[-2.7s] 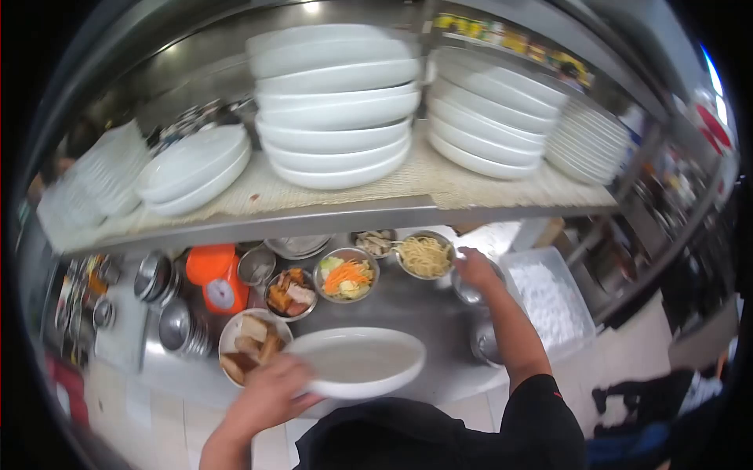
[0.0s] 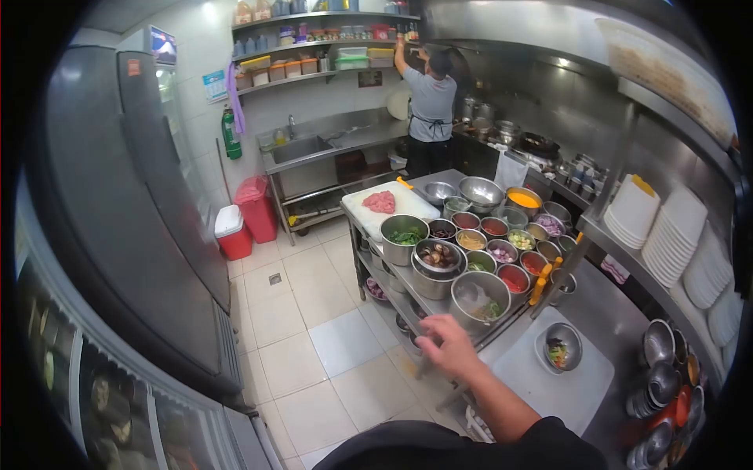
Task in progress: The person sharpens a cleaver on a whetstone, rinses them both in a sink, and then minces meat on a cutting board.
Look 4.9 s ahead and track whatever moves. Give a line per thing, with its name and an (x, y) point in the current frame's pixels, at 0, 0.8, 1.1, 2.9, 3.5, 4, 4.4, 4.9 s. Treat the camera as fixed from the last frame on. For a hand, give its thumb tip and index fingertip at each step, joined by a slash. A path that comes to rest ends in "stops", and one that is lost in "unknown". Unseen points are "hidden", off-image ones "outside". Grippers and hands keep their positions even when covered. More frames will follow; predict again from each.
steel cleaver: hidden hidden hidden hidden (333, 129) (329, 127) (325, 144) (330, 140)
left hand: (290, 456)/(289, 458) (299, 311)/(299, 315) (298, 256)/(298, 260) (312, 143)/(316, 147) (327, 137)/(325, 136) (323, 132)/(321, 134) (317, 145)/(315, 148) (320, 142)/(318, 145)
right hand: (421, 333)/(426, 315) (449, 179)/(456, 169) (437, 206)/(447, 201) (359, 159)/(364, 161) (336, 145)/(339, 145) stops

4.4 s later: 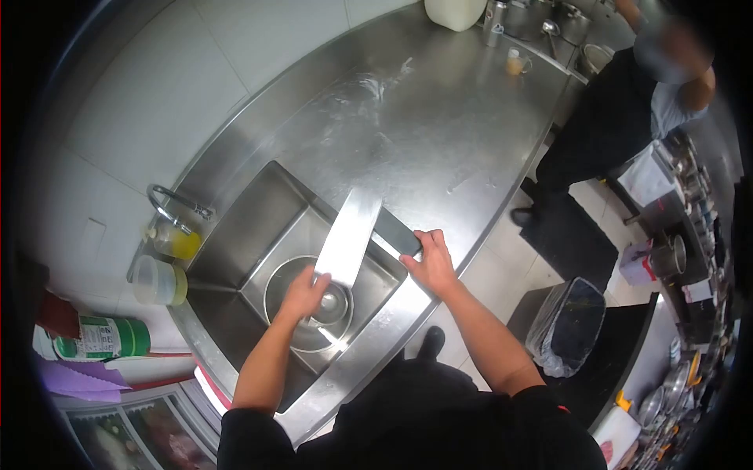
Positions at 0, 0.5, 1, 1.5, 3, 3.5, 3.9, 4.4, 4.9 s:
steel cleaver: (349, 237) (355, 213) (345, 123) (371, 248) (232, 366) (230, 357) (246, 356) (258, 363) (253, 364)
gray rectangular whetstone: (389, 228) (387, 226) (383, 222) (383, 223) (333, 149) stops
large steel mixing bowl: (308, 303) (308, 303) (308, 303) (308, 303) (300, 306) (284, 306) (283, 297) (277, 294) (270, 288)
small steel bowl: (328, 304) (328, 304) (328, 304) (328, 304) (328, 304) (303, 303) (300, 290) (292, 287) (286, 281)
left hand: (329, 269)/(323, 268) (333, 253)/(322, 250) (341, 176)/(327, 165) (354, 297)/(344, 266) (262, 398)/(259, 392) (258, 397)/(260, 389) (270, 400)/(281, 394) (284, 404)/(294, 404) (284, 403)/(290, 398)
right hand: (406, 259)/(417, 234) (406, 257)/(417, 234) (405, 257)/(416, 233) (406, 257)/(418, 235) (330, 276)/(336, 264) (312, 273)/(318, 273) (331, 300)/(331, 294) (312, 296)/(308, 291) (338, 304)/(335, 303)

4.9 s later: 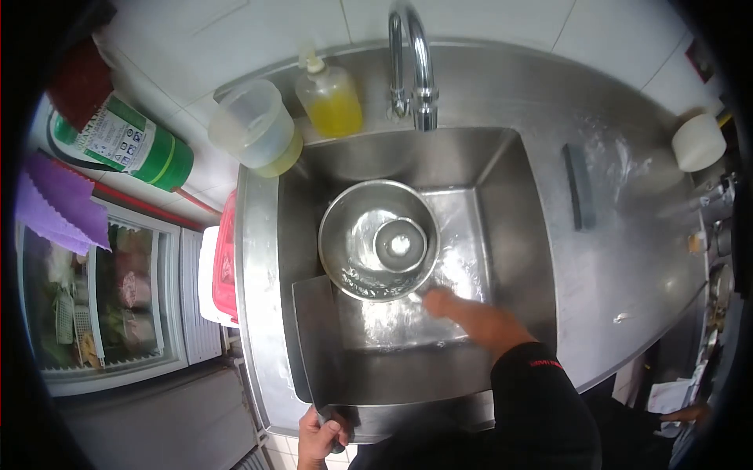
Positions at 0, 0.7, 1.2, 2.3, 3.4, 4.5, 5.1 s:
steel cleaver: (318, 338) (404, 305) (592, 440) outside (432, 200) (416, 289) (418, 230)
gray rectangular whetstone: (578, 187) (578, 187) (578, 187) (578, 187) (578, 187) (453, 105) (462, 107)
left hand: (337, 421)/(339, 408) (366, 393)/(375, 371) outside/(530, 464) outside (384, 294)/(393, 253) (391, 358)/(387, 318) (401, 281)/(401, 282)
right hand: (429, 307)/(424, 302) (485, 344)/(492, 313) outside outside (386, 246)/(394, 208) (469, 130)/(475, 102) (423, 167)/(425, 169)

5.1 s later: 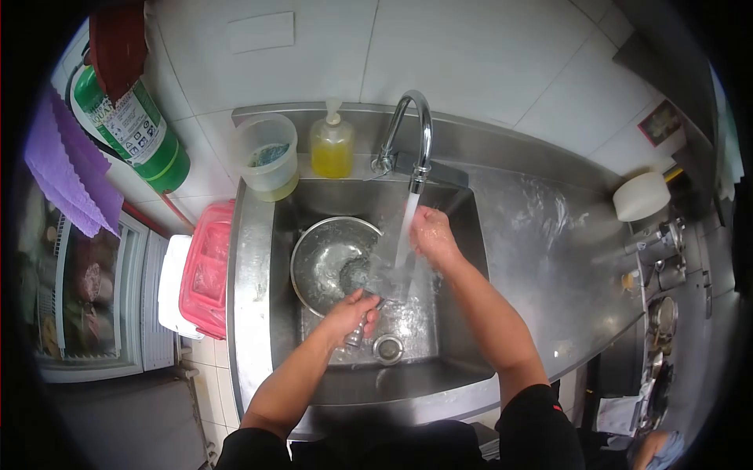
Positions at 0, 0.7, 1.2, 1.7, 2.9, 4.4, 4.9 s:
steel cleaver: (392, 261) (332, 293) (491, 468) hidden hidden outside hidden
left hand: (377, 299)/(375, 300) (304, 354)/(302, 345) (456, 466)/(465, 459) unknown
right hand: (402, 215)/(402, 216) (440, 220)/(442, 221) outside outside stops

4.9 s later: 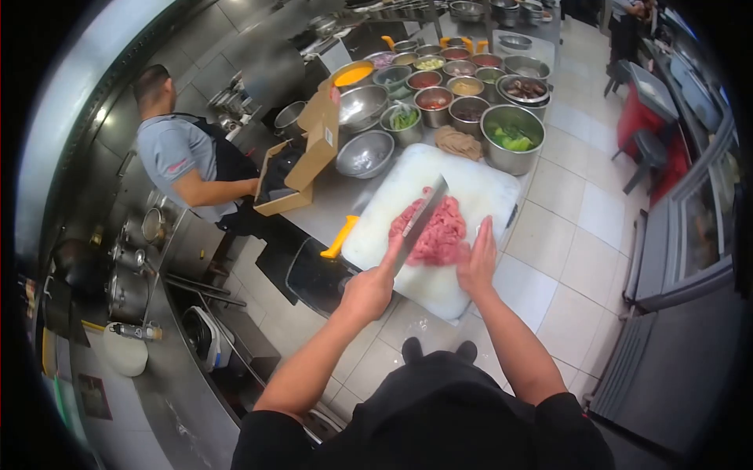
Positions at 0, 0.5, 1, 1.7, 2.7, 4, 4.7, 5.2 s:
steel cleaver: (421, 222) (423, 232) (412, 235) (407, 226) (381, 199) (412, 224) (399, 207) (383, 203)
left hand: (383, 276)/(396, 235) (389, 260)/(402, 224) (378, 269)/(383, 232) (374, 263)/(380, 227) (351, 247)/(354, 207) (370, 255)/(384, 223) (362, 243)/(380, 213) (354, 242)/(364, 211)

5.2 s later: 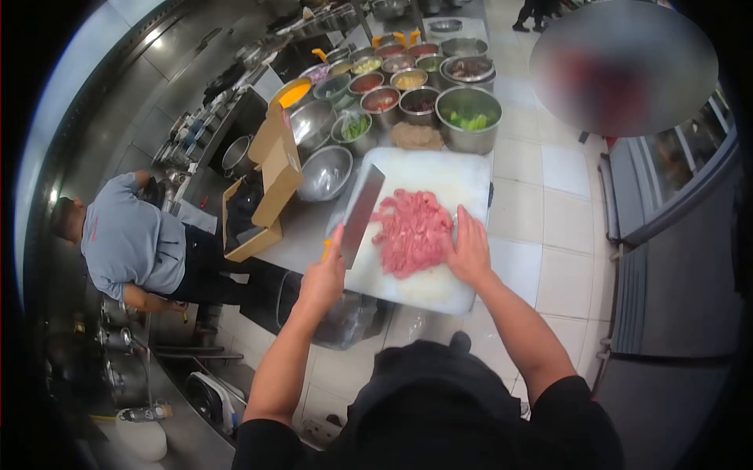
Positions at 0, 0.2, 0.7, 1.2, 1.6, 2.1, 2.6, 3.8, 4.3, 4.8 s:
steel cleaver: (361, 216) (358, 222) (350, 224) (383, 243) (388, 231) (403, 235) (394, 230) (367, 224) (365, 229) (369, 242)
left hand: (343, 265)/(345, 230) (333, 262)/(331, 226) (340, 255)/(331, 230) (359, 283)/(374, 256) (359, 271)/(367, 233) (373, 271)/(382, 234) (368, 268)/(370, 231) (343, 268)/(343, 233) (341, 276)/(346, 244) (338, 276)/(341, 242)

